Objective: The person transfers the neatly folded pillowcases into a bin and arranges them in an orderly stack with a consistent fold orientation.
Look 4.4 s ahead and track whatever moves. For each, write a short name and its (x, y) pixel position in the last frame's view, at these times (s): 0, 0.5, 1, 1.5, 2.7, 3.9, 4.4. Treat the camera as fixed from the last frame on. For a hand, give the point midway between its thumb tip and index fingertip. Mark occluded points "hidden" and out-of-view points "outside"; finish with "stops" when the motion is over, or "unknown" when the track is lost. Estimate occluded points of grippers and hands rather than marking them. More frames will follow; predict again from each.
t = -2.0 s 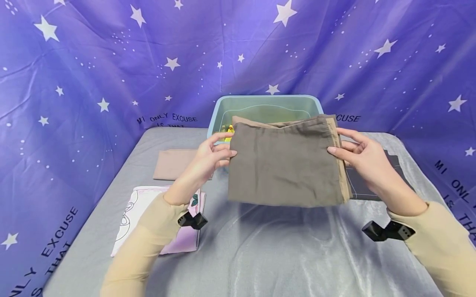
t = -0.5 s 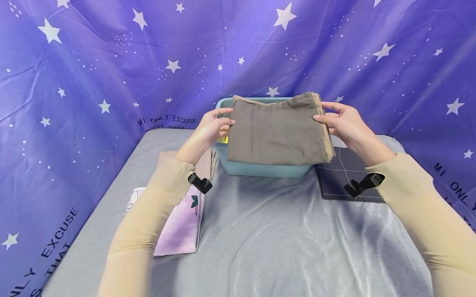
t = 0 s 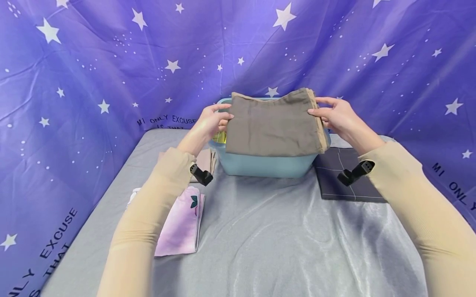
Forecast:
folded gray-brown pillowcase: (275, 125) (274, 121) (272, 119) (271, 120) (269, 124) (268, 140) (268, 140)

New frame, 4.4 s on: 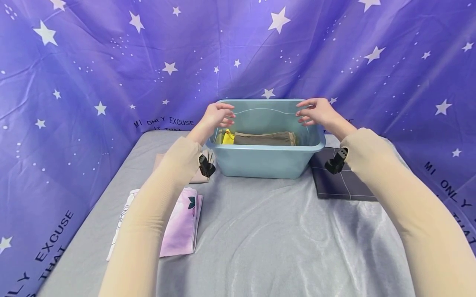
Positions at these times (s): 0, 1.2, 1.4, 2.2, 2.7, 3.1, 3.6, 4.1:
left hand: (236, 109) (252, 121) (255, 125) (271, 145) (287, 158) (296, 167) (308, 175) (315, 181)
right hand: (302, 109) (309, 122) (313, 124) (336, 137) (351, 142) (361, 146) (372, 152) (384, 158)

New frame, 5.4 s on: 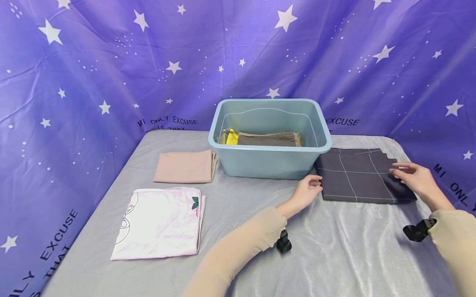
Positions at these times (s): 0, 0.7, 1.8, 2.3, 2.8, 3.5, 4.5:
left hand: (327, 184) (329, 179) stops

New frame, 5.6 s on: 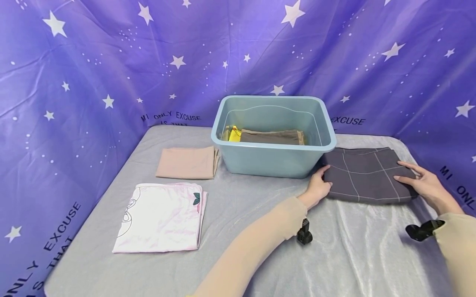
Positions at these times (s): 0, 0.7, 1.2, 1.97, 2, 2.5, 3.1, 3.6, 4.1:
folded dark gray grid-pattern pillowcase: (367, 174) (368, 180) (369, 186) (371, 197) (371, 197) (368, 199) (357, 197) (346, 196) (334, 197)
left hand: (336, 175) (336, 181) (335, 187) (335, 201) (334, 201) (328, 203) (313, 198) (299, 197) (286, 196)
right hand: (402, 167) (404, 170) (403, 176) (409, 185) (410, 186) (409, 186) (405, 187) (394, 190) (384, 192)

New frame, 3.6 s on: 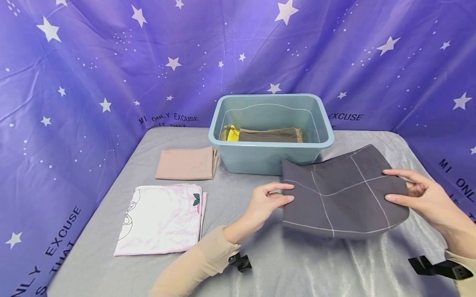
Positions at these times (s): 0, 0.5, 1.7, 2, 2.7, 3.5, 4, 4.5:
folded dark gray grid-pattern pillowcase: (344, 193) (331, 194) (312, 195) (309, 195) (302, 186) (294, 169) (289, 155) (285, 149)
left hand: (297, 195) (284, 194) (256, 197) (252, 196) (247, 189) (240, 172) (236, 159) (235, 149)
right hand: (392, 185) (381, 188) (366, 197) (366, 197) (360, 187) (349, 171) (342, 157) (336, 148)

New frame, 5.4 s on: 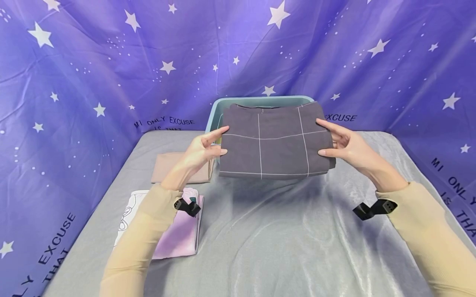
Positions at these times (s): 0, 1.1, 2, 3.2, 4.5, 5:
folded dark gray grid-pattern pillowcase: (276, 140) (273, 128) (270, 119) (268, 116) (265, 135) (265, 135)
left hand: (230, 139) (231, 122) (230, 111) (230, 109) (226, 109) (222, 113)
right hand: (323, 136) (317, 122) (311, 109) (305, 104) (307, 109) (303, 114)

